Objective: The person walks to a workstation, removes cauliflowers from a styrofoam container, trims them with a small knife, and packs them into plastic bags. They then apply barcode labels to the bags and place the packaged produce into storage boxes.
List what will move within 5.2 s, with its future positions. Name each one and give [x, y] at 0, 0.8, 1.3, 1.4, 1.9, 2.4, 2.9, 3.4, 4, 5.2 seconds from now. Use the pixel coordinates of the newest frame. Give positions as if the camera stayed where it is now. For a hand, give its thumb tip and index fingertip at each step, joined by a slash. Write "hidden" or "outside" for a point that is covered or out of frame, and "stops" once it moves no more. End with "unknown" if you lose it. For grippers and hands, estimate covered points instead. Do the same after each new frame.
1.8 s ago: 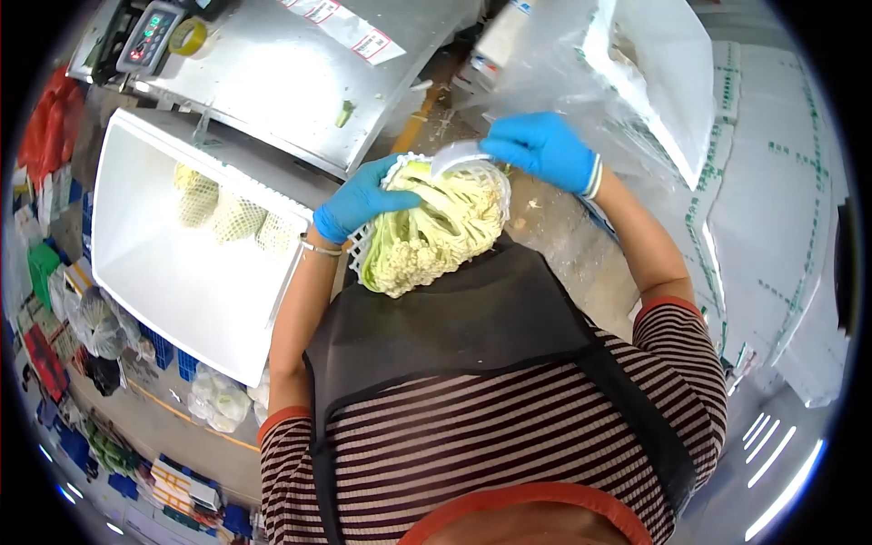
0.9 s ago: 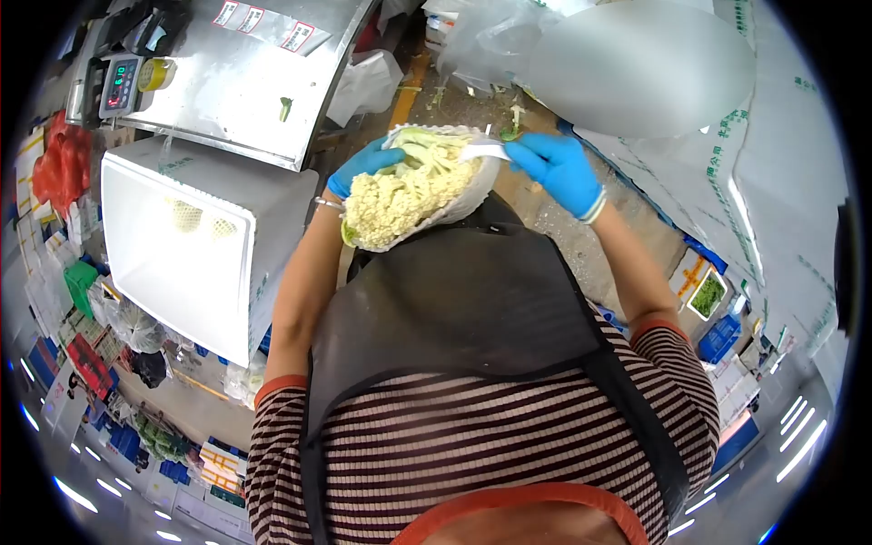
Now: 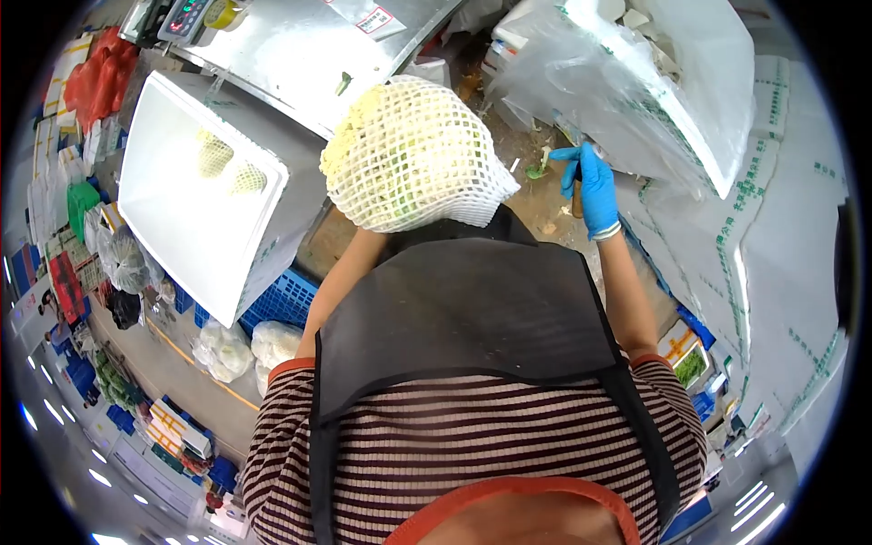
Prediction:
cauliflower in white foam net: [411, 154] [127, 226] [169, 133] [166, 130] [189, 124] [190, 137] stops
cauliflower in white foam net: hidden hidden hidden hidden hidden hidden [690, 82] [638, 105] [714, 26] [729, 50]
small curved knife: [580, 177] [388, 111] [323, 127] [302, 119] [252, 156] [542, 84] [747, 164] [741, 172] [750, 162] [756, 99]
left hand: [406, 150]/[434, 147] [107, 230]/[114, 220] [160, 118]/[162, 119] [170, 122]/[163, 117] [208, 115]/[199, 103] [156, 61]/[148, 53] [683, 64]/[687, 67] [646, 111]/[647, 95] outside [703, 48]/[707, 30]
right hand: [585, 146]/[555, 157] [378, 93]/[376, 116] [320, 134]/[326, 147] [297, 139]/[305, 133] [251, 175]/[251, 133] [514, 82]/[538, 47] [743, 167]/[760, 166] [738, 170]/[750, 161] [746, 170]/[760, 159] [741, 83]/[751, 74]

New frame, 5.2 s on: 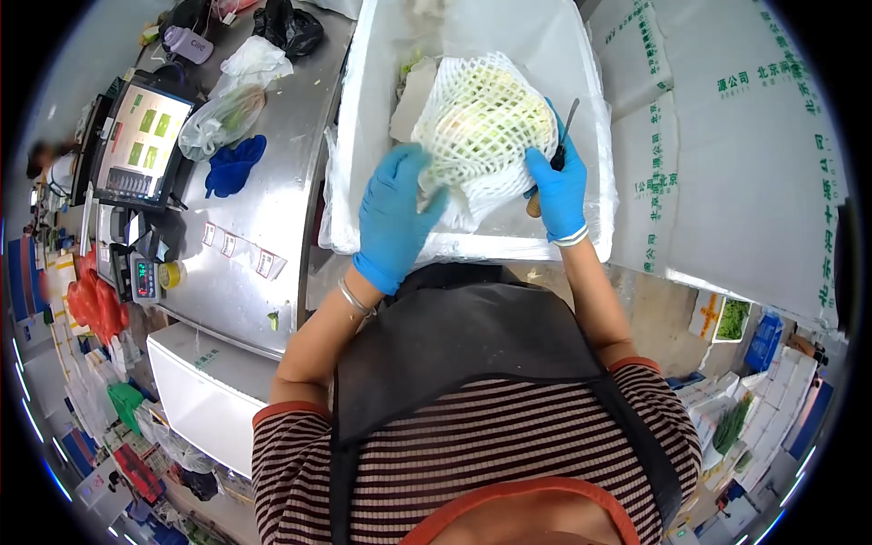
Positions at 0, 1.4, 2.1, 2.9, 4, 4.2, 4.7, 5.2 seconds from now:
cauliflower in white foam net: [482, 134] [397, 261] [417, 254] [355, 345] [263, 431] [260, 431] [270, 419] [267, 429]
small curved knife: [561, 147] [478, 161] [501, 248] [441, 270] [246, 411] [247, 407] [249, 406] [244, 317]
left hand: [439, 187]/[429, 160] [387, 207]/[384, 208] [427, 196]/[417, 203] [341, 370]/[323, 325] [281, 435]/[267, 424] [280, 436]/[264, 424] [289, 420]/[277, 418] [229, 421]/[226, 415]
right hand: [526, 155]/[544, 111] [482, 188]/[482, 182] [513, 224]/[519, 244] [434, 315]/[401, 263] [253, 420]/[230, 392] [253, 415]/[232, 389] [254, 412]/[235, 387] [245, 335]/[245, 311]

